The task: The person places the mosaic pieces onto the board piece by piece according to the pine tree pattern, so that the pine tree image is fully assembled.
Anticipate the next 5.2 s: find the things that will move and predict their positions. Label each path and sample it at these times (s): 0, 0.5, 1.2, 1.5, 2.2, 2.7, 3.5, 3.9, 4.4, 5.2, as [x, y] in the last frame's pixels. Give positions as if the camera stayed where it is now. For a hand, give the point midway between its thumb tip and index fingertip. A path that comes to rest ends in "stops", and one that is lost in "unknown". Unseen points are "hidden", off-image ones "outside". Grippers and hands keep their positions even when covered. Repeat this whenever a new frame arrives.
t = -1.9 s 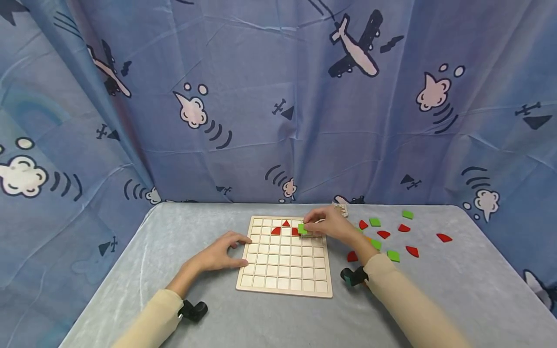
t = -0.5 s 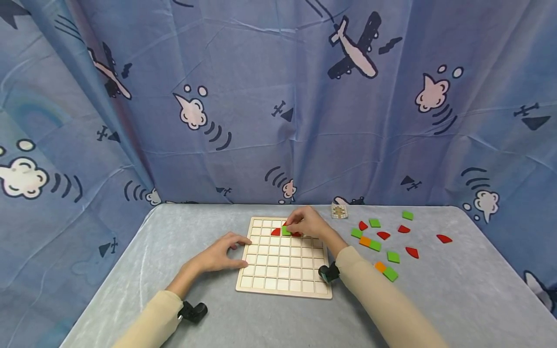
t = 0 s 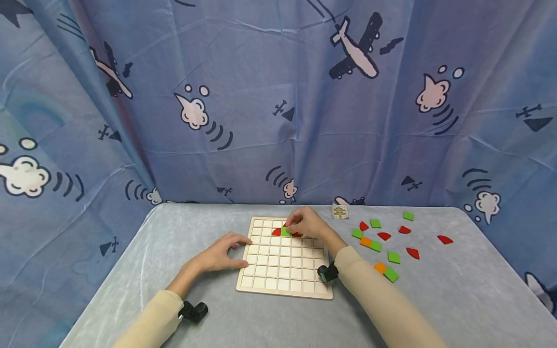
right hand: [297, 228] [297, 228] [297, 228] [297, 229] [318, 224] [350, 229] [374, 236] [373, 240] [373, 242] [371, 237]

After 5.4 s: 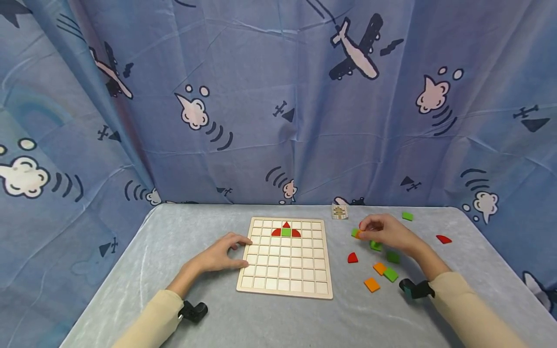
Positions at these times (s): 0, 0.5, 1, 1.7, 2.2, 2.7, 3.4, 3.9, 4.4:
orange square mosaic tile: [359, 235] [352, 234] [339, 232] [307, 233] [292, 238] [287, 240] stops
right hand: [368, 234] [360, 230] [347, 229] [318, 230] [301, 235] [297, 238] [295, 238] [298, 237] [312, 237]

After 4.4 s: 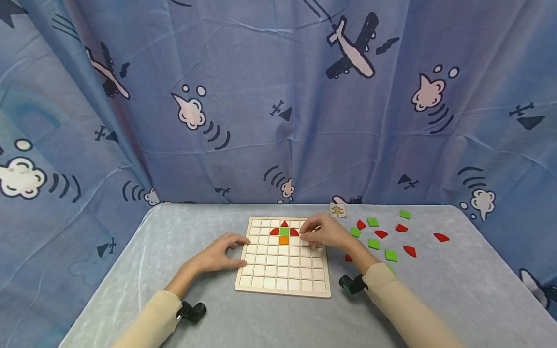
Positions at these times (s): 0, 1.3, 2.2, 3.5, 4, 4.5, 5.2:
green square mosaic tile: [374, 244] [374, 244] [374, 243] [364, 231] [350, 229] [336, 230] [311, 230]
right hand: [310, 236] [379, 237] [381, 245] [375, 228] [360, 227] [346, 227] [320, 227]

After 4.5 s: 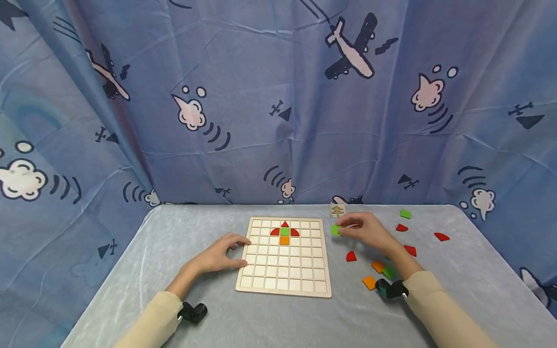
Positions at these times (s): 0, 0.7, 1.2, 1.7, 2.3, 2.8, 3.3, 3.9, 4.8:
green square mosaic tile: [336, 230] [311, 230] [295, 233] [281, 236] [274, 239] stops
right hand: [346, 227] [321, 227] [306, 231] [291, 235] [283, 237] [283, 238] [289, 235] [315, 232] [373, 241]

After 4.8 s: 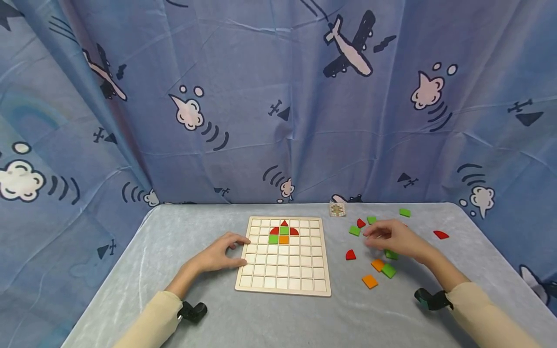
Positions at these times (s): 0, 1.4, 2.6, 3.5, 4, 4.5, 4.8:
green square mosaic tile: [388, 271] [387, 271] [381, 261] [356, 246] [343, 238] [324, 234] [310, 235]
right hand: [372, 240] [393, 268] [389, 261] [361, 240] [351, 236] [334, 232] [320, 232]

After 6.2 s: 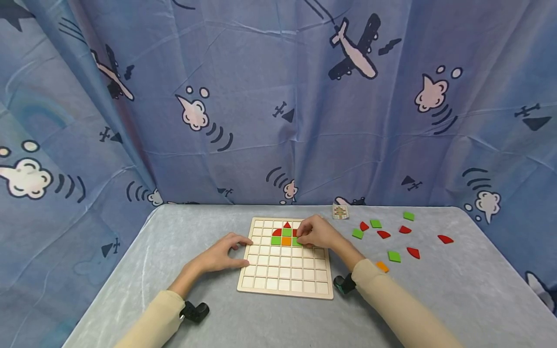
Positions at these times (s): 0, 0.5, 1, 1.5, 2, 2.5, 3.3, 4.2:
red quarter-circle mosaic tile: [352, 258] [352, 258] [352, 258] [352, 258] [352, 258] [352, 258] [350, 257] [322, 243]
right hand: [307, 240] [315, 236] [337, 238] [357, 239] [360, 250] [359, 255] [360, 255] [332, 240]

